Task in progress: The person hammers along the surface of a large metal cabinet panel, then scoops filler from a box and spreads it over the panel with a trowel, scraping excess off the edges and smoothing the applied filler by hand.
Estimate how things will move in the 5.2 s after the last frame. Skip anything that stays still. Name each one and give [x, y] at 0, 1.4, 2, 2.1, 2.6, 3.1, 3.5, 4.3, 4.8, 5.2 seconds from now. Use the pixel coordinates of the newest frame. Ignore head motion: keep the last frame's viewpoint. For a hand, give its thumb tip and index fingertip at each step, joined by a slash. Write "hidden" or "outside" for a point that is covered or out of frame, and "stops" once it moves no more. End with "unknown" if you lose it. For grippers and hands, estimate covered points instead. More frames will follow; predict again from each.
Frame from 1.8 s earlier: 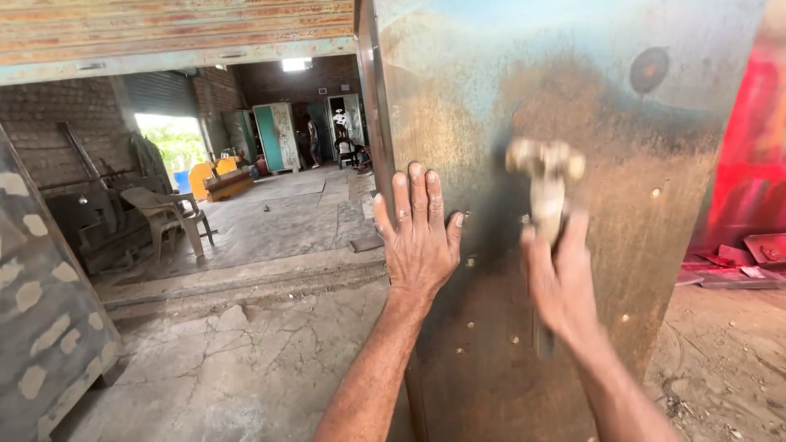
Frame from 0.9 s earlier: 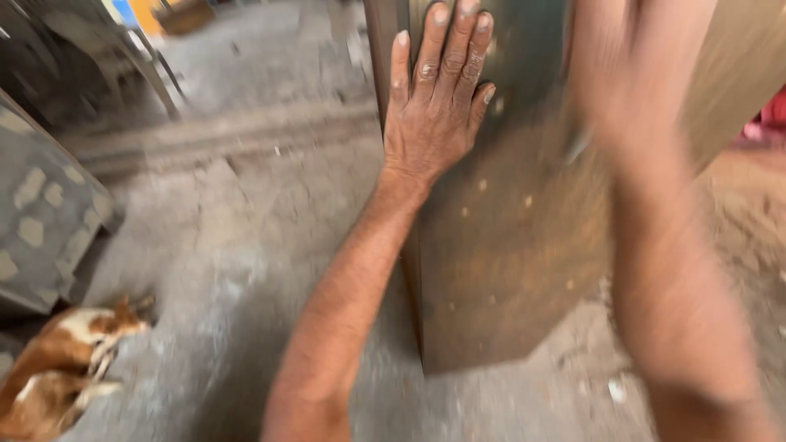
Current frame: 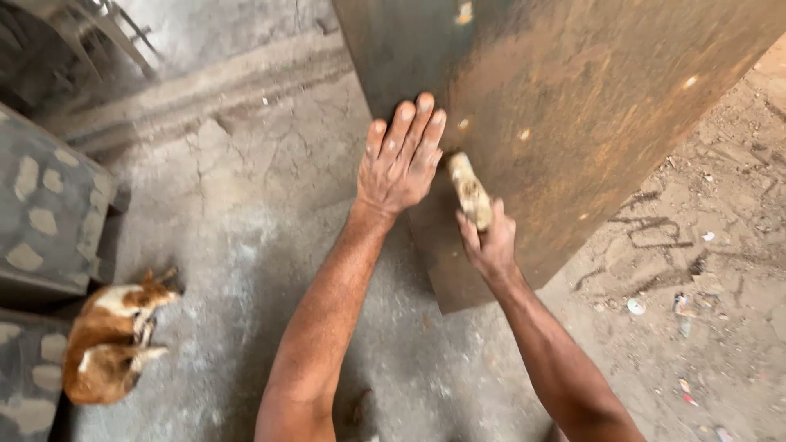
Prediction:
wooden-handled ball-peen hammer: [473, 199] [677, 141] [743, 136] [726, 111] [620, 237] [621, 215] [621, 194] [607, 193] [510, 231] [498, 221]
left hand: [431, 143]/[436, 110] [443, 155]/[432, 120] [449, 152]/[427, 119] [455, 151]/[433, 118] [467, 153]/[436, 125] [457, 217]/[450, 197] [456, 215]/[443, 197] [473, 214]/[447, 192] [479, 229]/[454, 219] [480, 232]/[460, 220]
right hand: [460, 212]/[469, 199] [660, 139]/[660, 138] [716, 123]/[698, 128] [711, 120]/[701, 123] [607, 235]/[608, 229] [606, 220]/[609, 214] [611, 198]/[615, 191] [593, 200]/[603, 193] [496, 235]/[501, 227] [494, 234]/[504, 218]

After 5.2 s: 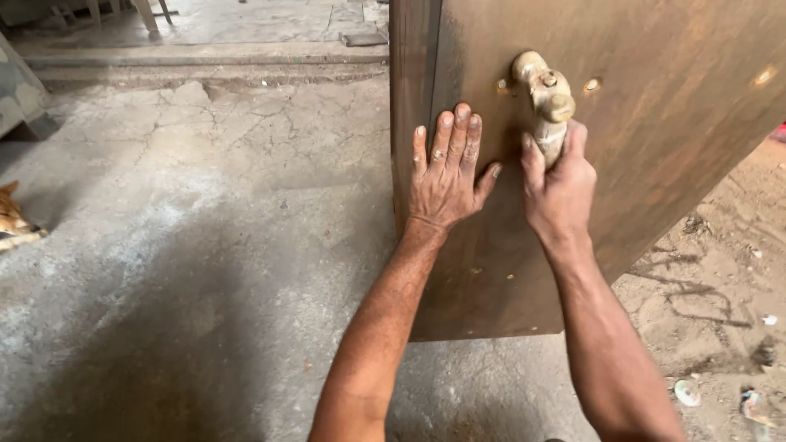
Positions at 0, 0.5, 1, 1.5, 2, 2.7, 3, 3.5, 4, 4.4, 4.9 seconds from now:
wooden-handled ball-peen hammer: [548, 125] [530, 147] [586, 192] [545, 130] [560, 347] [579, 305] [517, 334] [456, 307] [455, 302] [491, 347] [547, 310]
left hand: [508, 152]/[482, 93] [495, 151]/[476, 96] [496, 156]/[470, 99] [485, 159]/[464, 105] [446, 220]/[430, 183] [392, 274]/[331, 261] [403, 268]/[361, 246] [371, 275]/[386, 242] [396, 276]/[391, 242] [388, 269]/[380, 239] [427, 282]/[362, 260]
right hand: [536, 150]/[561, 122] [519, 169]/[541, 151] [550, 191]/[562, 176] [521, 147]/[540, 132] [556, 338]/[560, 336] [570, 312]/[579, 311] [501, 334]/[503, 333] [441, 307]/[453, 296] [444, 315]/[451, 308] [471, 329]/[471, 323] [546, 314]/[541, 310]

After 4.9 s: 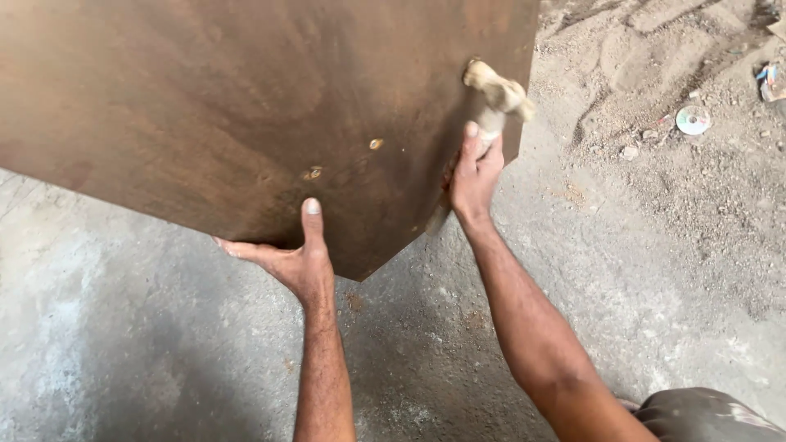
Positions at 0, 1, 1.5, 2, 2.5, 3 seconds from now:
wooden-handled ball-peen hammer: [485, 129] [469, 224] [395, 285] [396, 311] [438, 339] [391, 320]
left hand: [310, 203]/[215, 233] [342, 284]/[335, 259] [318, 285]/[327, 267] [319, 282]/[321, 252] [368, 271]/[393, 245] [277, 324]/[264, 297]
right hand: [485, 135]/[479, 135] [488, 197]/[475, 206] [440, 267]/[426, 266] [417, 291]/[406, 291] [456, 324]/[439, 326] [418, 307]/[406, 303]

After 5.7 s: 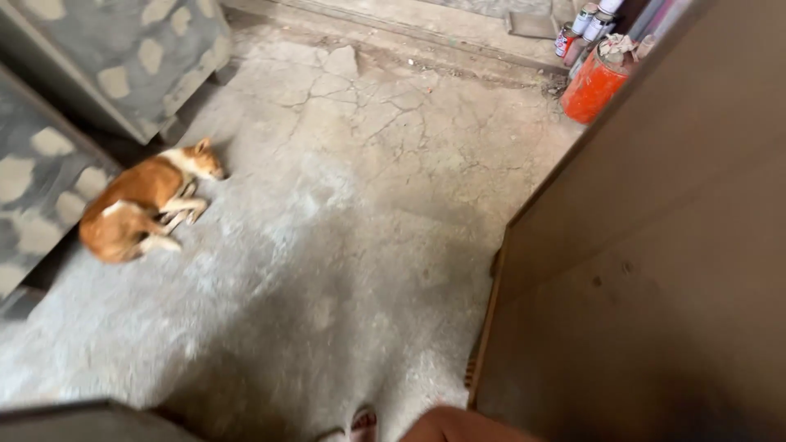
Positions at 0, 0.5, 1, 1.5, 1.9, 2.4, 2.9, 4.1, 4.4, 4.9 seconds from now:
wooden-handled ball-peen hammer: hidden [445, 279] [442, 178] [506, 98] [594, 51] [607, 53] stops
flat metal filler trowel: hidden [649, 101] [649, 101] [649, 101] [649, 101] [652, 91] [641, 105] [654, 120] [637, 122] [639, 125]
left hand: outside [510, 259]/[519, 256] [451, 179]/[451, 183] [508, 104]/[506, 105] [587, 63]/[589, 52] [601, 66]/[599, 57] [639, 75]/[624, 101] [630, 66]/[624, 99] [631, 74]/[626, 106] [631, 76]/[631, 109]
right hand: [492, 417]/[495, 408] [450, 309]/[458, 314] [444, 182]/[449, 185] [510, 143]/[507, 149] [641, 87]/[644, 96] [644, 83]/[664, 92] [645, 98]/[641, 104] [660, 112]/[657, 119] [647, 114]/[637, 123] [647, 112]/[632, 123]

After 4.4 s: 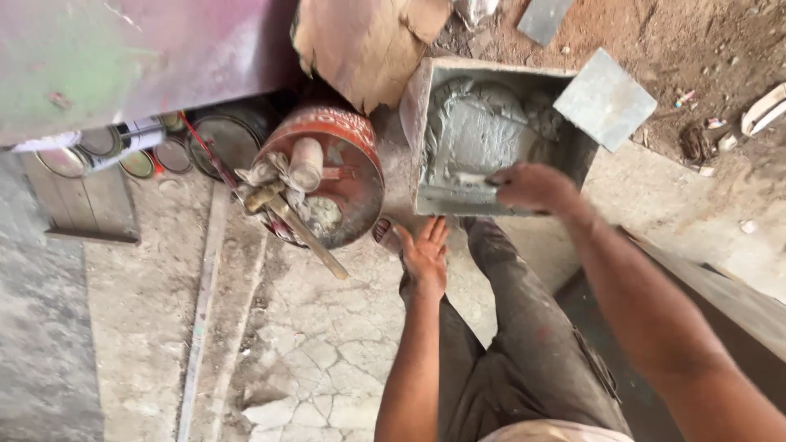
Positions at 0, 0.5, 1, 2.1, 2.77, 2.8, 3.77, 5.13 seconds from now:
flat metal filler trowel: [479, 180] [506, 203] [505, 220] [485, 198] [506, 195] [508, 196] [653, 318] hidden
left hand: [388, 215]/[438, 197] [396, 216]/[456, 199] [388, 214]/[446, 203] [374, 217]/[449, 196] [387, 211]/[452, 192] [388, 209]/[454, 192] [459, 248]/[464, 243] unknown
right hand: [499, 199]/[484, 184] [506, 214]/[490, 205] [503, 225]/[480, 213] [462, 208]/[459, 208] [506, 203]/[500, 205] [504, 205]/[499, 207] [738, 358]/[694, 309] unknown

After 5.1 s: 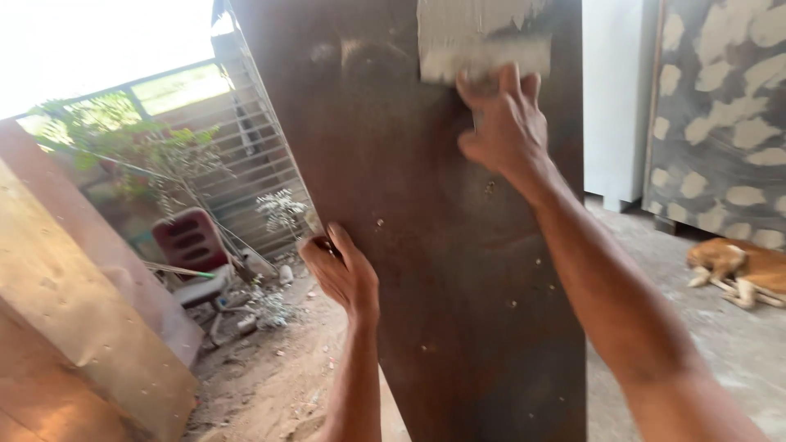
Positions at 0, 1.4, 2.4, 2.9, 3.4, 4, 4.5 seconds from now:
flat metal filler trowel: [484, 61] [469, 49] [398, 36] outside [579, 73] [320, 62] [308, 67]
left hand: [335, 228]/[330, 241] [310, 164]/[315, 174] [313, 179]/[303, 192] [307, 181]/[297, 208] [299, 187]/[298, 206] [319, 175]/[328, 196] [323, 174]/[331, 192]
right hand: [482, 140]/[469, 85] outside/[412, 1] [427, 78]/[377, 54] [590, 19]/outside [618, 93]/[571, 92] [373, 26]/[342, 59] [350, 26]/[337, 54]

